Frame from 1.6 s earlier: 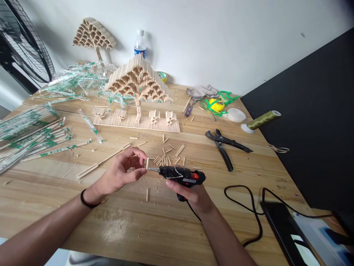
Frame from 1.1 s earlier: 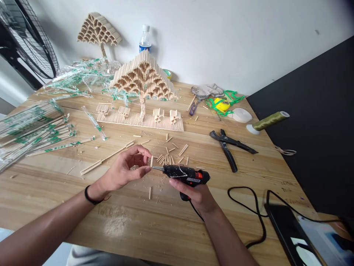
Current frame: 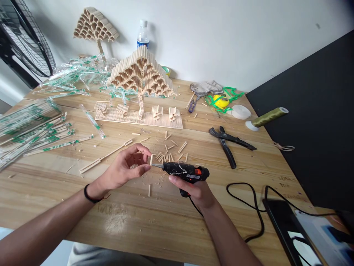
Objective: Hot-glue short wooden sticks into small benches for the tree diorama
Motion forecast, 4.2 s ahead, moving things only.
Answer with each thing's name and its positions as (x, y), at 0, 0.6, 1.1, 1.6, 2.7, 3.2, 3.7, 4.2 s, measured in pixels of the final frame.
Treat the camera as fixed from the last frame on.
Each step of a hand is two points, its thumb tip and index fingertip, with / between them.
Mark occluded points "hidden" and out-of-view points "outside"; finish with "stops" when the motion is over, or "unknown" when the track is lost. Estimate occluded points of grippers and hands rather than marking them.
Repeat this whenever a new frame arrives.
black hot glue gun: (185, 172) (185, 172) (186, 170) (186, 169) (206, 154) (195, 152) (200, 154) (187, 168)
short wooden stick: (151, 160) (151, 160) (152, 160) (152, 161) (153, 162) (154, 165) (155, 166) (156, 167)
short wooden stick: (180, 157) (180, 157) (180, 157) (180, 157) (180, 157) (180, 158) (181, 155) (160, 169)
left hand: (151, 167)/(150, 157) (152, 166)/(150, 158) (151, 168)/(151, 159) (151, 168)/(151, 159) (151, 169)/(151, 161) (152, 172)/(154, 164) stops
right hand: (169, 176)/(163, 171) (169, 175)/(164, 172) (169, 173)/(165, 171) (169, 171)/(167, 172) (191, 155)/(193, 155) (181, 156)/(187, 154) (181, 158)/(183, 152) (161, 172)/(163, 161)

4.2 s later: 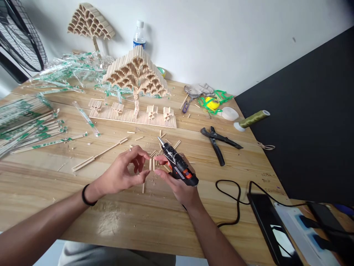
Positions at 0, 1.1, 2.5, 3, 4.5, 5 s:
right hand: (155, 168)/(157, 158) (153, 168)/(157, 159) (155, 170)/(159, 163) (156, 170)/(160, 163) (155, 170)/(160, 163) (157, 169)/(165, 165)

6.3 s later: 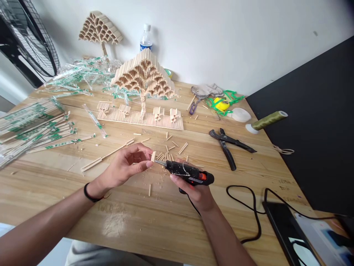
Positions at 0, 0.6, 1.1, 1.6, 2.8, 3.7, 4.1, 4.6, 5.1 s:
black hot glue gun: (189, 174) (188, 173) (189, 173) (189, 172) (191, 170) (201, 153) (196, 155) (196, 155) (194, 154)
short wooden stick: (153, 156) (153, 156) (153, 157) (154, 158) (154, 160) (156, 161) stops
short wooden stick: (154, 156) (154, 156) (155, 157) (155, 158) (156, 160) (157, 161) stops
right hand: (171, 173)/(173, 178) (170, 174)/(173, 178) (171, 173)/(170, 176) (170, 172)/(170, 175) (171, 169)/(170, 171) (189, 160)/(193, 153) (186, 160)/(191, 158) (186, 161)/(191, 159) (183, 160)/(188, 157)

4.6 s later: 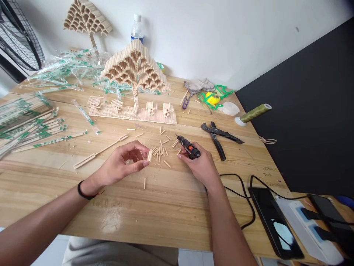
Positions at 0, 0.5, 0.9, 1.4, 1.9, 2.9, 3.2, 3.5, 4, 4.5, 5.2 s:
black hot glue gun: (189, 148) (186, 147) (192, 146) (178, 158) stops
short wooden stick: (149, 156) (150, 156) (151, 157) (152, 160) stops
short wooden stick: (179, 151) (177, 151) (177, 149) (154, 161) stops
left hand: (149, 162)/(148, 156) (149, 163)/(148, 157) (150, 163)/(149, 157) (152, 167)/(150, 159) stops
right hand: (179, 154)/(184, 152) (177, 154)/(181, 151) (177, 152)/(181, 146) (154, 166)/(159, 156) (154, 166)/(161, 157) stops

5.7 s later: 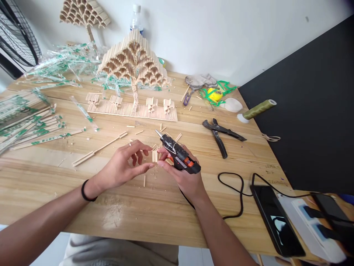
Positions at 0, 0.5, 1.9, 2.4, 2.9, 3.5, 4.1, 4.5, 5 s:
black hot glue gun: (180, 154) (176, 156) (181, 159) (182, 159) (182, 158) (182, 156) (183, 148) (174, 146) (173, 144)
short wooden stick: (153, 156) (151, 157) (145, 146) (146, 146) (146, 147) (146, 147) (146, 149) (148, 152) (148, 153)
short wooden stick: (155, 156) (152, 157) (146, 146) (147, 146) (147, 147) (148, 148) (148, 149) (150, 152) (150, 153)
short wooden stick: (157, 156) (154, 157) (148, 147) (148, 147) (148, 147) (149, 148) (149, 150) (151, 152) (152, 153)
left hand: (153, 164)/(152, 152) (152, 163)/(151, 155) (146, 152)/(146, 145) (146, 153)/(146, 145) (146, 153)/(146, 145) (147, 154)/(147, 146) (148, 154)/(147, 148) (150, 157)/(148, 152) (150, 158)/(149, 152)
right hand: (158, 161)/(161, 151) (154, 163)/(159, 154) (166, 164)/(166, 167) (165, 163)/(166, 168) (166, 161)/(165, 166) (167, 159)/(166, 163) (169, 150)/(172, 147) (164, 152)/(166, 147) (164, 150)/(169, 149)

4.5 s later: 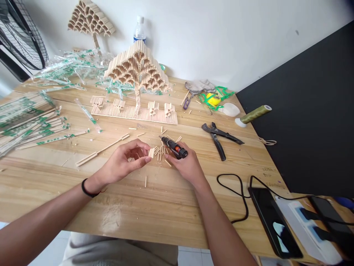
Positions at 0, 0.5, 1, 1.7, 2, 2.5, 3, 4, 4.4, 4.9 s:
black hot glue gun: (174, 148) (174, 146) (182, 152) (179, 154) stops
short wooden stick: (152, 153) (152, 154) (153, 156) (154, 158) stops
short wooden stick: (153, 153) (154, 154) (155, 156) (155, 158) stops
short wooden stick: (166, 151) (166, 151) (159, 156) (157, 158) stops
left hand: (152, 158)/(150, 153) (152, 159)/(151, 153) (153, 162)/(151, 154) (154, 163)/(152, 155) stops
right hand: (165, 154)/(167, 149) (165, 152)/(170, 151) (159, 161)/(164, 153) (156, 163)/(162, 155) stops

